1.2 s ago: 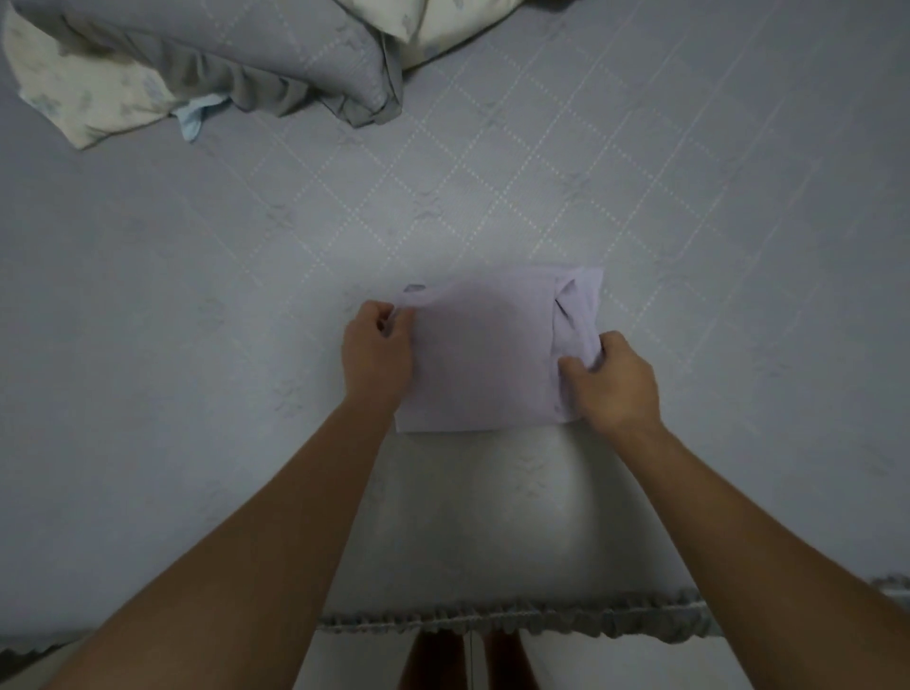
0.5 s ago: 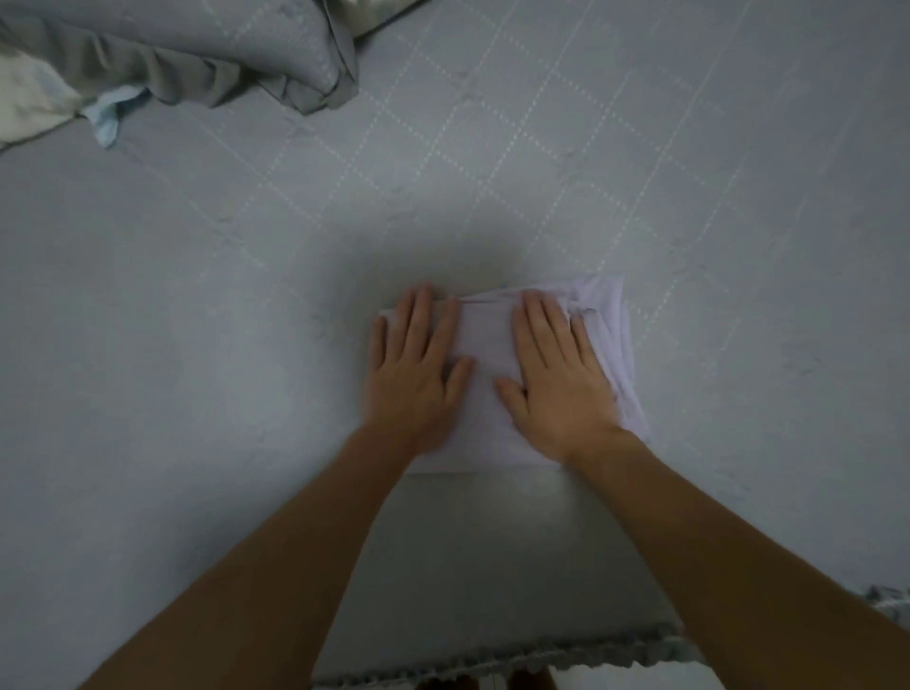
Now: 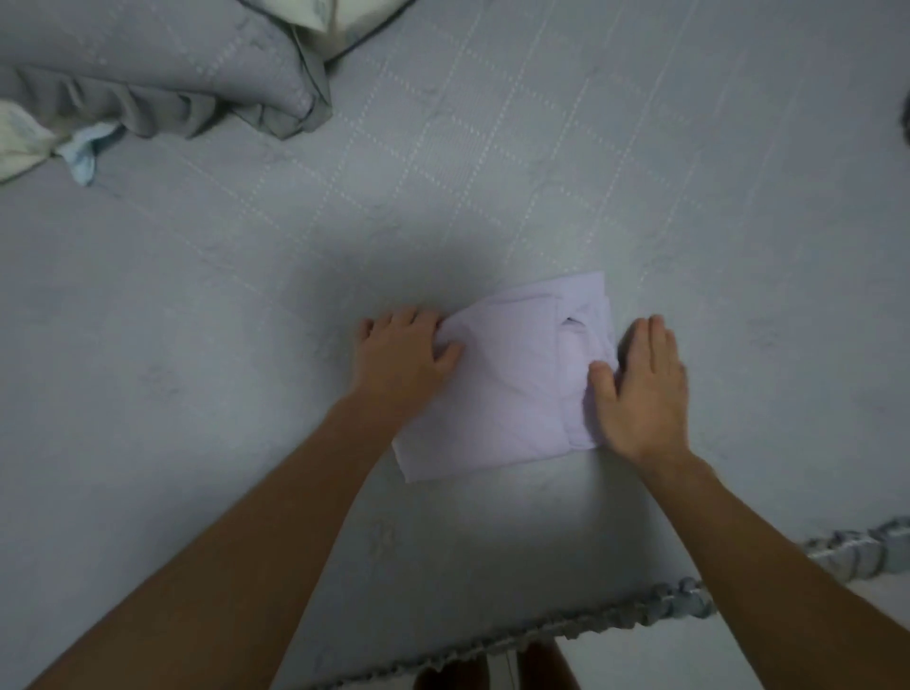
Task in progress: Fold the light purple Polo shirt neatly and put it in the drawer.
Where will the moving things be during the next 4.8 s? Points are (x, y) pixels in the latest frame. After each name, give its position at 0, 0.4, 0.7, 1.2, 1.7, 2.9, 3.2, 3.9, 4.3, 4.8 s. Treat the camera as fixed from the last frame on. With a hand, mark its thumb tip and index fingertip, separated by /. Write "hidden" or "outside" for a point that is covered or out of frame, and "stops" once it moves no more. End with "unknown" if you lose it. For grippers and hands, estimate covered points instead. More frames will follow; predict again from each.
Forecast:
light purple polo shirt: (505, 378) (511, 452) (560, 535) hidden hidden hidden hidden hidden hidden hidden
left hand: (455, 344)/(436, 320) (458, 441)/(451, 427) (500, 493)/(492, 469) unknown
right hand: (601, 363)/(641, 330) (548, 463)/(557, 457) (605, 491)/(597, 478) unknown

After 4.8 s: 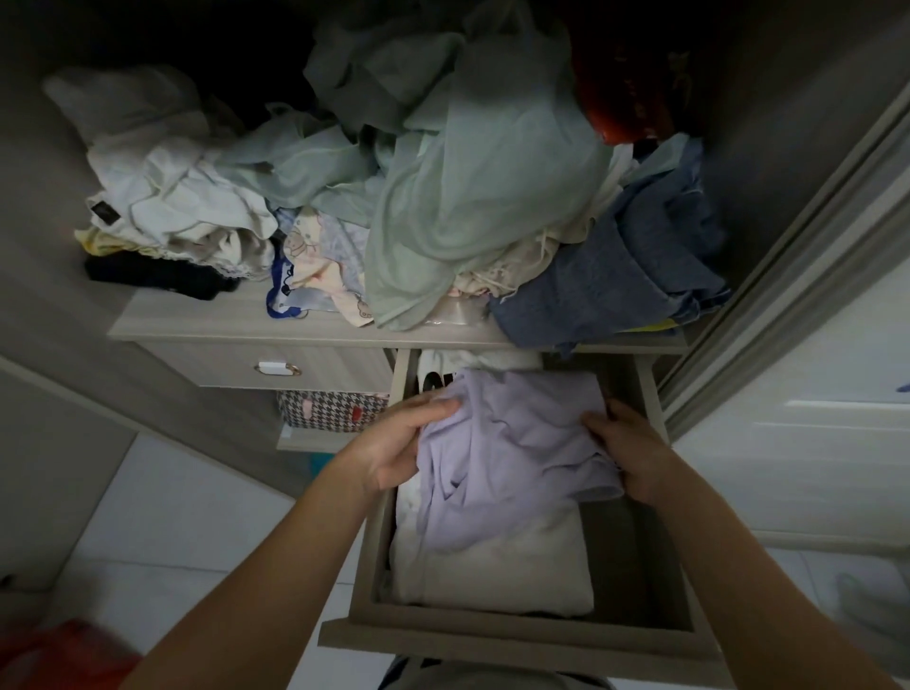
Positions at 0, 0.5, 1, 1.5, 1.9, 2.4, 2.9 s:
light purple polo shirt: (512, 450) (517, 409) (510, 400) (506, 395) (503, 394) (478, 415) (478, 415)
light wooden drawer: (523, 519) (523, 519) (523, 519) (523, 519) (523, 519) (517, 499) (520, 469)
left hand: (466, 411)/(482, 397) (465, 395)/(443, 376) (455, 401)/(431, 359) (456, 414)/(427, 368) (449, 418)/(454, 381) (450, 669)/(477, 579) (438, 564)/(490, 541)
right hand: (579, 415)/(572, 408) (567, 415)/(571, 407) (556, 400)/(562, 405) (551, 408)/(559, 392) (542, 417)/(558, 393) (557, 675)/(560, 563) (588, 590)/(653, 548)

